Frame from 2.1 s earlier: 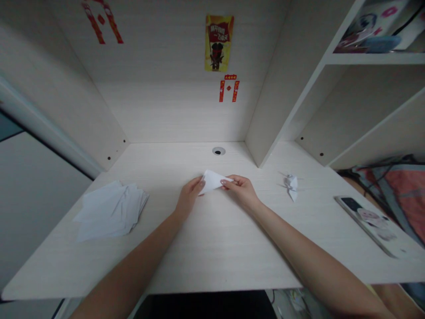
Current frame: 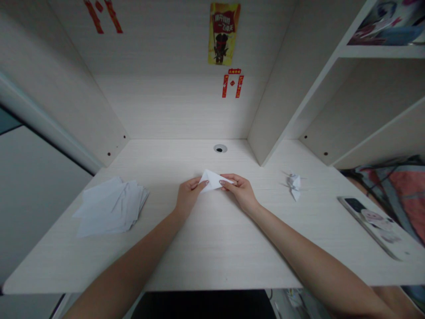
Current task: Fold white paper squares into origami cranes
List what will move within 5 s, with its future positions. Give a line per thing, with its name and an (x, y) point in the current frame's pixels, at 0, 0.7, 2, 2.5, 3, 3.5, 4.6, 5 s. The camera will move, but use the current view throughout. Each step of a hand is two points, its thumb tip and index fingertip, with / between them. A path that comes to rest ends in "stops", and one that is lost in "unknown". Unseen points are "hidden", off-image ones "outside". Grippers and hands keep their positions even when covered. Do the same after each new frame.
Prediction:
white paper square with printed text: (212, 180) (212, 178) (209, 178) (215, 178) (212, 194) (208, 190) (203, 185) (204, 184)
left hand: (209, 183)/(209, 178) (208, 182)/(209, 177) (204, 179)/(207, 178) (214, 186)/(215, 186) (211, 184)/(211, 186) (206, 181)/(207, 183) (201, 177)/(203, 177) (195, 175)/(205, 173)
right hand: (222, 182)/(220, 177) (217, 186)/(219, 187) (229, 175)/(225, 175) (221, 179)/(220, 182) (215, 188)/(213, 190) (222, 188)/(222, 191) (215, 196)/(210, 183) (216, 195)/(212, 185)

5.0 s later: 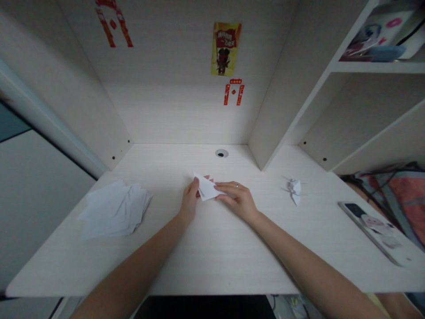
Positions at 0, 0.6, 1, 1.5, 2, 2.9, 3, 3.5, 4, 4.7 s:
white paper square with printed text: (207, 188) (211, 189) (215, 185) (212, 185) (213, 185) (214, 178) (214, 177) (216, 177) (214, 182) (215, 183)
left hand: (198, 179)/(208, 177) (211, 185)/(213, 180) (209, 185)/(212, 185) (206, 183)/(209, 184) (207, 185)/(210, 180) (214, 193)/(204, 168) (214, 193)/(212, 179) (209, 185)/(204, 175) (211, 185)/(211, 182) (212, 185)/(213, 183)
right hand: (218, 198)/(215, 188) (225, 191)/(222, 183) (228, 182)/(225, 187) (229, 186)/(229, 176) (224, 195)/(221, 183) (226, 183)/(226, 187) (226, 183)/(226, 187) (225, 182)/(228, 186) (225, 184)/(232, 180) (225, 183)/(231, 180)

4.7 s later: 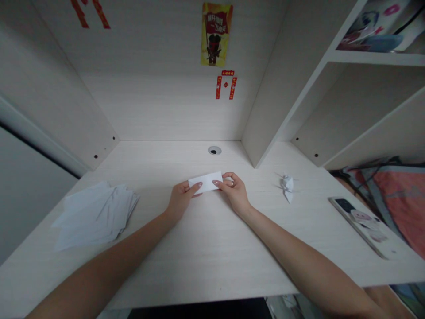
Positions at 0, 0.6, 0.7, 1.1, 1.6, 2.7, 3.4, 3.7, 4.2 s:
white paper square with printed text: (206, 183) (206, 183) (206, 183) (206, 183) (206, 182) (209, 181) (206, 178) (208, 182) (210, 193)
left hand: (203, 184)/(204, 182) (203, 185)/(204, 183) (203, 184)/(204, 183) (201, 184)/(203, 181) (202, 184)/(204, 182) (206, 188)/(207, 189) (203, 185)/(204, 187) (206, 189)/(205, 192) (210, 194)/(209, 185)
right hand: (216, 182)/(223, 179) (216, 182)/(221, 178) (216, 182)/(221, 178) (217, 182)/(221, 177) (216, 183)/(220, 177) (212, 185)/(215, 192) (222, 177)/(219, 176) (213, 183)/(212, 187) (213, 186)/(209, 187)

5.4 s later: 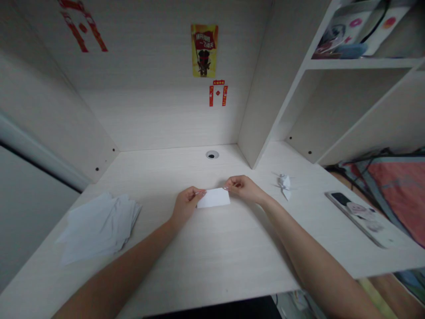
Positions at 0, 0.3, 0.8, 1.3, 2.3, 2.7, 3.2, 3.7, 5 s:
white paper square with printed text: (213, 198) (207, 188) (208, 183) (208, 186) stops
left hand: (206, 193)/(205, 196) (198, 188)/(199, 189) (200, 188)/(200, 187) (208, 196)/(208, 184) (197, 187)/(201, 185) (196, 187)/(200, 187) (194, 187)/(198, 184) (195, 187)/(198, 181) (204, 194)/(201, 180)
right hand: (225, 187)/(226, 192) (229, 177)/(225, 178) (212, 189)/(210, 189) (211, 194)/(210, 190) (218, 186)/(215, 189) (220, 183)/(218, 184) (220, 186)/(222, 178) (218, 192)/(213, 183) (215, 190)/(220, 183)

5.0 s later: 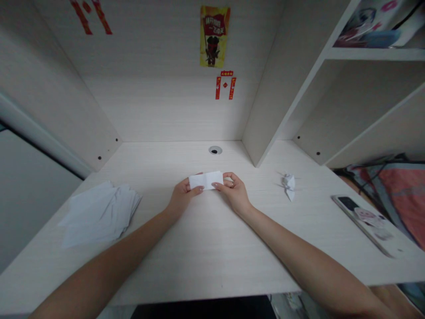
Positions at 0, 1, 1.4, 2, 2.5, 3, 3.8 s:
left hand: (204, 188)/(202, 175) (203, 184)/(205, 187) (204, 185)/(205, 189) (206, 187)/(207, 188) (206, 189)/(205, 193) (208, 189)/(208, 190) (210, 194)/(212, 188)
right hand: (216, 185)/(222, 179) (219, 180)/(217, 184) (219, 180)/(218, 184) (220, 179)/(218, 181) (214, 184)/(214, 185) (220, 179)/(220, 182) (216, 183)/(215, 185)

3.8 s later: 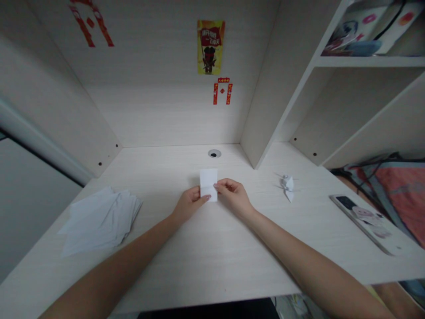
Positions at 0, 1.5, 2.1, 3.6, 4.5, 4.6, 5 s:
white paper square with printed text: (209, 185) (211, 197) (204, 190) (211, 193) (210, 185) (211, 185) (213, 189)
left hand: (211, 197)/(212, 191) (206, 191)/(207, 194) (198, 184)/(198, 187) (211, 201)/(212, 192) (200, 187)/(200, 191) (201, 188)/(202, 187) (208, 195)/(209, 184)
right hand: (216, 186)/(216, 188) (223, 188)/(222, 191) (226, 181)/(224, 172) (211, 196)/(216, 176) (221, 184)/(219, 189) (223, 184)/(219, 185) (224, 188)/(216, 182)

